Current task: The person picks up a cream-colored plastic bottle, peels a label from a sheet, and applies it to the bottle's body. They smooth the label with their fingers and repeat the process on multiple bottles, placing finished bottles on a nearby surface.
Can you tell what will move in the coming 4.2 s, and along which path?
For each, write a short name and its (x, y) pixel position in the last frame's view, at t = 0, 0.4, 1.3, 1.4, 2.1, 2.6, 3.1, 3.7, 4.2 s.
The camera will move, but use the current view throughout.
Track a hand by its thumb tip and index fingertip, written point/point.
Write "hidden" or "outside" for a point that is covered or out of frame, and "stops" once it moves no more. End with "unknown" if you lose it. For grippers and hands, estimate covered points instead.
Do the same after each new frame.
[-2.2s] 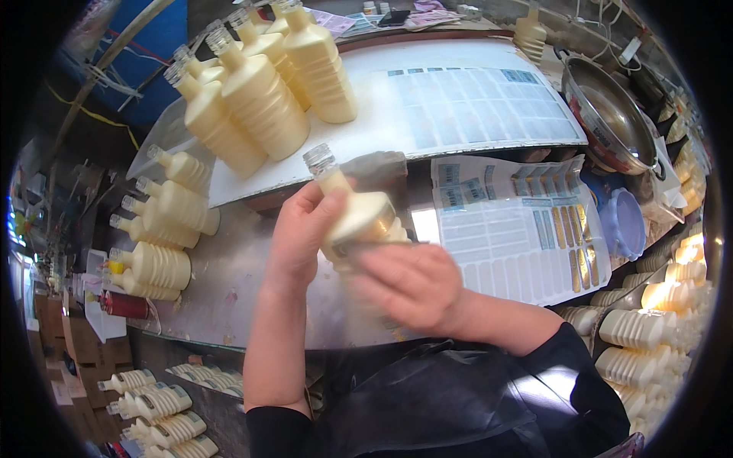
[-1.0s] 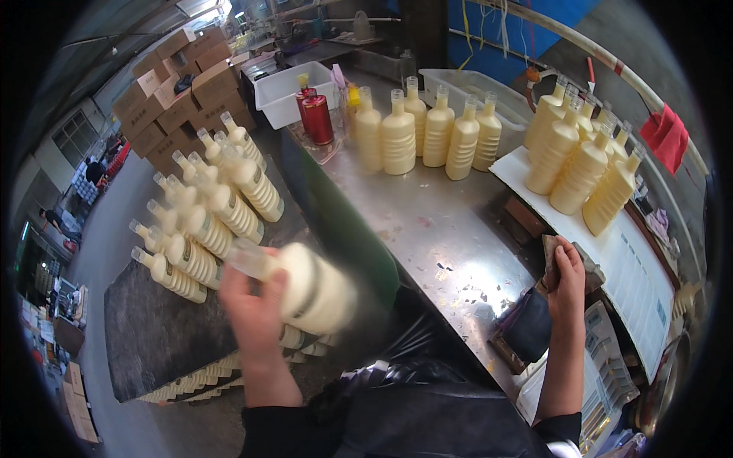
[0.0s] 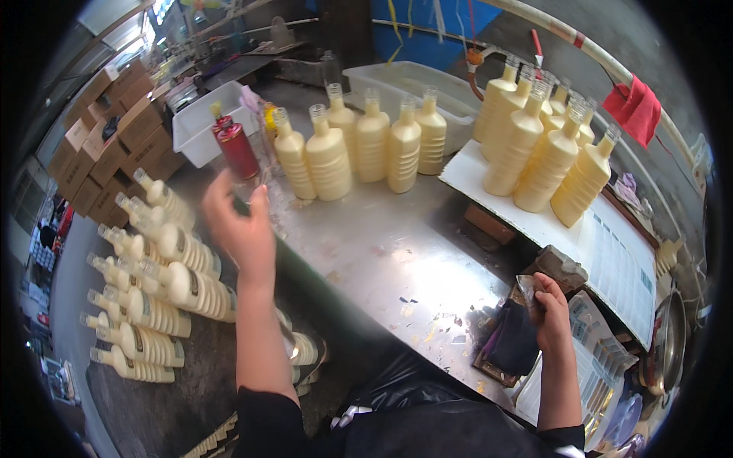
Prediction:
cream plastic bottle: (329, 160) (330, 165) (533, 320) (523, 315) (515, 313) (519, 311) (517, 308) (522, 305) (522, 304)
brown scraper card: (528, 292) (539, 319) (538, 372) (532, 370) hidden hidden hidden (551, 389) (552, 411)
left hand: (254, 190)/(218, 173) (329, 129)/(313, 129) (562, 279)/(557, 253) (542, 314)/(534, 265) (522, 329)/(516, 267) (538, 325)/(516, 267) (528, 321)/(519, 265) (530, 317)/(522, 264) (531, 313)/(523, 260)
right hand: (538, 293)/(534, 274) (547, 322)/(545, 297) (541, 337)/(546, 315) (540, 330)/(541, 312) (662, 356)/(662, 355) (656, 351)/(653, 366) (663, 331)/(659, 331) (568, 369)/(574, 352) (574, 383)/(573, 374)

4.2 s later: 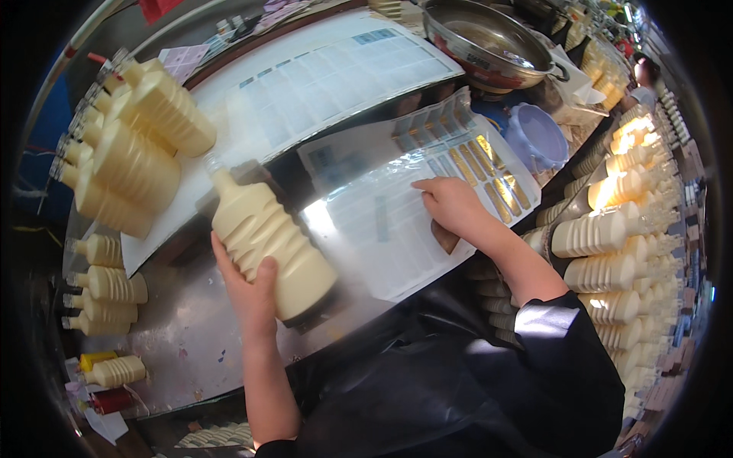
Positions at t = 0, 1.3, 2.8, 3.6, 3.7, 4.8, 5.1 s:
brown scraper card: (444, 236) (476, 274) (317, 236) (323, 226) (323, 228) (316, 246) (322, 251)
gold label strip: hidden (452, 231) (256, 223) stops
left hand: (268, 258)/(217, 232) (264, 257)/(216, 234) (223, 220)/(234, 212) (220, 224)/(223, 216) (220, 223)/(222, 214) (230, 220)/(227, 207) (233, 225)/(226, 211)
right hand: (427, 196)/(416, 189) (465, 232)/(454, 211) (268, 198)/(277, 203) (272, 190)/(273, 188) (270, 192)/(271, 189) (263, 205)/(263, 195) (264, 207)/(262, 196)

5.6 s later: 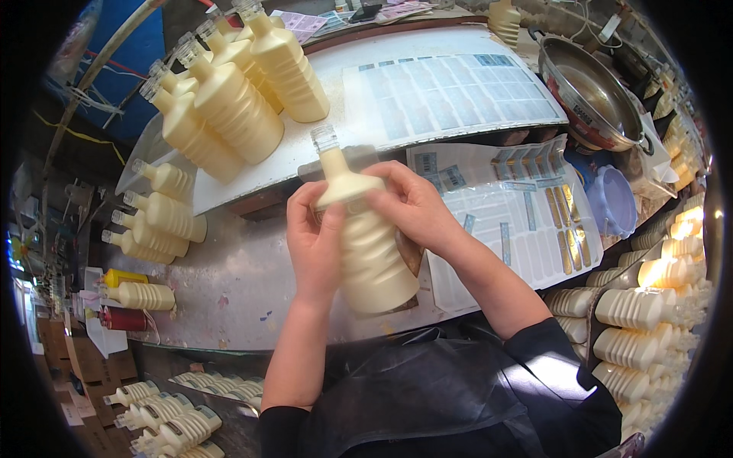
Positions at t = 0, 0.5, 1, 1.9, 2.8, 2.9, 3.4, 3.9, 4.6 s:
brown scraper card: (409, 252) (409, 252) (411, 251) (415, 248) (414, 249) (414, 249) (414, 221) (407, 180) (406, 230)
right hand: (368, 194)/(365, 180) (369, 195)/(365, 180) (369, 193)/(365, 181) (375, 185)/(364, 180) (374, 189)/(366, 183) (373, 190)/(365, 182) (395, 160)/(378, 172) (413, 172)/(411, 159) (369, 182)/(372, 180)

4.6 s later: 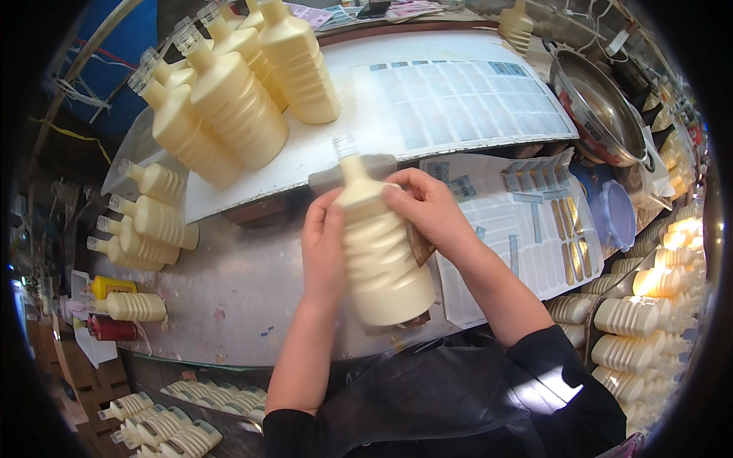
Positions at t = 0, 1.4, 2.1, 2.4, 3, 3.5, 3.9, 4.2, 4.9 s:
brown scraper card: (420, 244) (434, 252) (431, 280) (429, 293) (425, 245) stops
left hand: (331, 203)/(342, 192) (385, 246)/(334, 209) (362, 259)/(330, 210) (358, 256)/(340, 208) (318, 208)/(342, 200) (327, 206)/(346, 205) (321, 210)/(341, 198) (340, 207)/(347, 200) (338, 209)/(346, 201)
right hand: (384, 192)/(384, 189) (404, 212)/(385, 202) (404, 225)/(388, 198) (406, 231)/(393, 197) (383, 188)/(378, 200) (386, 193)/(379, 201) (391, 192)/(381, 201) stops

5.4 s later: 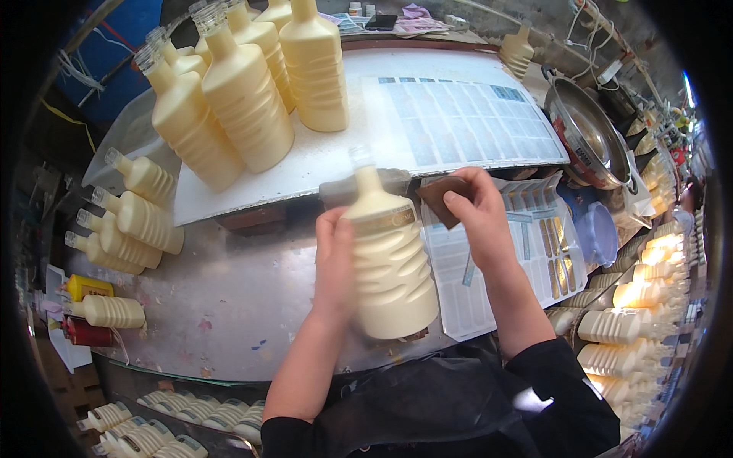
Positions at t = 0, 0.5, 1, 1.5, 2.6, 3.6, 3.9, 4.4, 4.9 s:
brown scraper card: (443, 199) (419, 194) (391, 189) (359, 184) (372, 177) (415, 182) (418, 174) (400, 175) (362, 171)
left hand: (336, 218)/(352, 211) (330, 226)/(353, 211) (318, 226)/(351, 211) (323, 221)/(351, 209) (341, 225)/(352, 210) (339, 221)/(350, 211) (397, 272)/(341, 220) (401, 285)/(343, 239) (416, 278)/(347, 239)
right hand: (450, 190)/(441, 183) (382, 281)/(358, 261) (370, 278)/(351, 262) (370, 201)/(366, 164) (384, 192)/(383, 155) (420, 187)/(426, 155) (425, 180)/(427, 147) (410, 176)/(409, 147) (374, 186)/(371, 151)

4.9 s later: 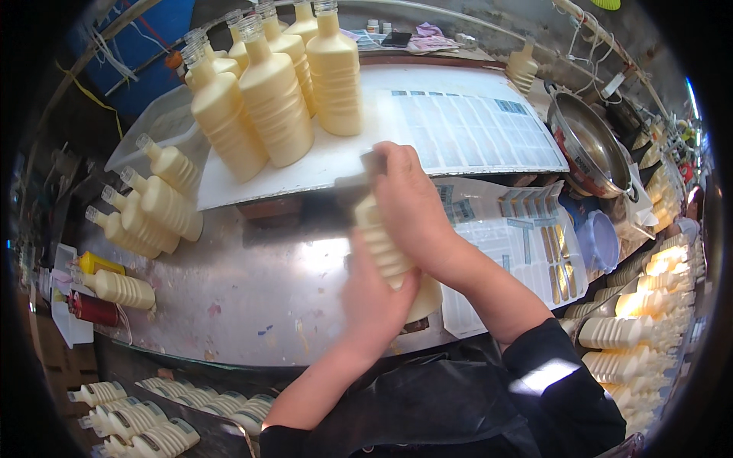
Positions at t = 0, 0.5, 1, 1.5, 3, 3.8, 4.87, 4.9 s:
brown scraper card: (373, 167) (393, 174) (409, 180) (411, 193) (505, 247) hidden (484, 355) (482, 353)
gold label strip: (379, 215) (382, 214) (384, 213) (373, 215) (370, 214) (363, 215) (381, 203) (382, 202)
blue label strip: (547, 221) (547, 221) (547, 221) hidden hidden hidden (468, 317) (464, 308)
left hand: (418, 269)/(357, 231) (411, 270)/(361, 226) (408, 265)/(349, 208) (394, 262)/(338, 217) (380, 269)/(338, 228) (382, 291)/(336, 249) (379, 296)/(348, 262) (380, 297)/(350, 264)
right hand: (383, 180)/(382, 151) (356, 180)/(361, 165) (418, 181)/(417, 156) (423, 198)/(421, 174) (509, 220)/(500, 233) (485, 258)/(483, 240) (474, 327)/(470, 318) (469, 322)/(467, 313)

